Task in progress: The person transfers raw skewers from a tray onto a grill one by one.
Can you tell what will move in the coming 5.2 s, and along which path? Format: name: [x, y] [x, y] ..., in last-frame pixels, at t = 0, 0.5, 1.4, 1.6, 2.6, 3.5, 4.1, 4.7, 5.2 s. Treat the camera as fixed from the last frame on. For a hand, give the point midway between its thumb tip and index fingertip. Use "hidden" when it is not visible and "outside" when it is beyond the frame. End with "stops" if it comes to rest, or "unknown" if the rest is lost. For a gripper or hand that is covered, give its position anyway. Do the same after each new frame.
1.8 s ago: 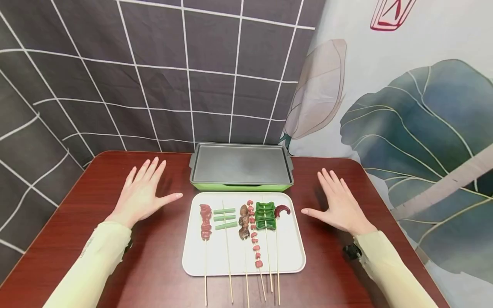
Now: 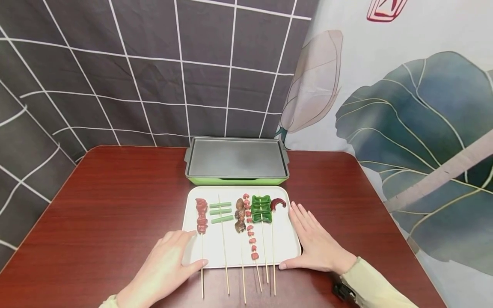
red meat skewer: [202, 224] [202, 224] [200, 220] [200, 219] [200, 176] [202, 150] [197, 156] stops
left hand: [203, 249] [199, 265] [198, 264] [196, 263] [197, 224] [203, 185] [198, 188] stops

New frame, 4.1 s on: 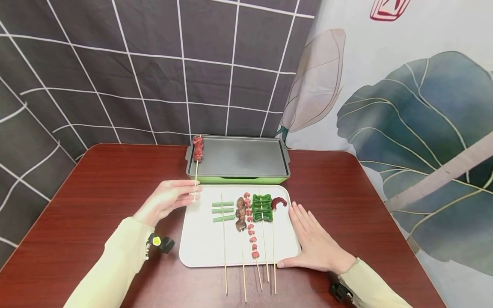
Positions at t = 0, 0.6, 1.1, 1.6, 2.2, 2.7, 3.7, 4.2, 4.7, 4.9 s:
left hand: [199, 187] [197, 186] [200, 186] [195, 193] [195, 219] [214, 240] [225, 250] [227, 248] [222, 253] [220, 258]

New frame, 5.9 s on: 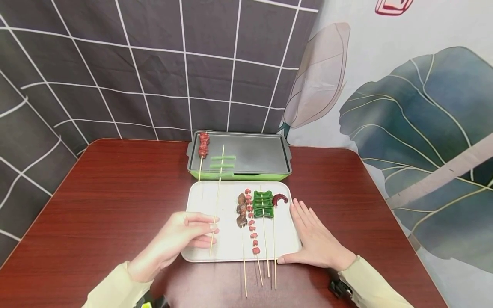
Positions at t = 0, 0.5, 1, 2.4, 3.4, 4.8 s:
green bean skewer: [222, 167] [220, 129] [223, 133] [222, 141] stops
left hand: [218, 225] [220, 178] [224, 166] [223, 168] [228, 205] [243, 244]

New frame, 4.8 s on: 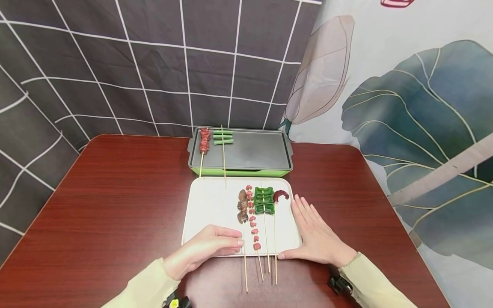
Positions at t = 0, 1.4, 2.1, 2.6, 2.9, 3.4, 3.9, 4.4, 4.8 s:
brown meat skewer: [243, 216] [238, 211] [239, 209] [240, 203] [244, 195] [249, 176] [248, 154] [246, 130] [243, 129]
left hand: [244, 240] [239, 243] [237, 245] [236, 248] [239, 244] [243, 224] [247, 198] [250, 166] [248, 160]

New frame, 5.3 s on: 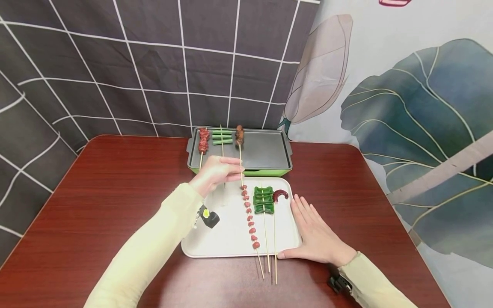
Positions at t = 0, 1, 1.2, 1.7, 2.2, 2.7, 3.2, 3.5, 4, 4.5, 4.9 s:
left hand: [245, 166] [243, 168] [243, 168] [241, 165] [243, 174] [244, 199] [244, 222] [250, 236] [259, 262] [265, 269] [261, 267]

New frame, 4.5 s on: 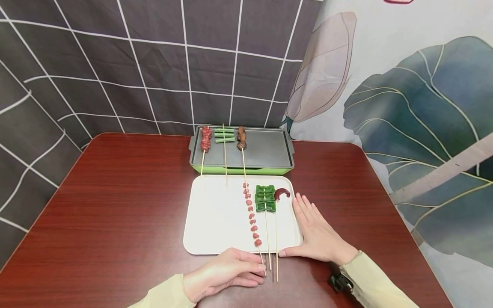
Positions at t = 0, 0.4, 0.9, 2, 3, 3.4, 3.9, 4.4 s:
skewer of small pink meat pieces: [252, 219] [249, 217] [244, 214] [261, 209] [256, 160] [260, 144] [258, 140] [255, 149]
left hand: [267, 267] [262, 265] [255, 257] [259, 257] [259, 203] [264, 181] [264, 171] [260, 174]

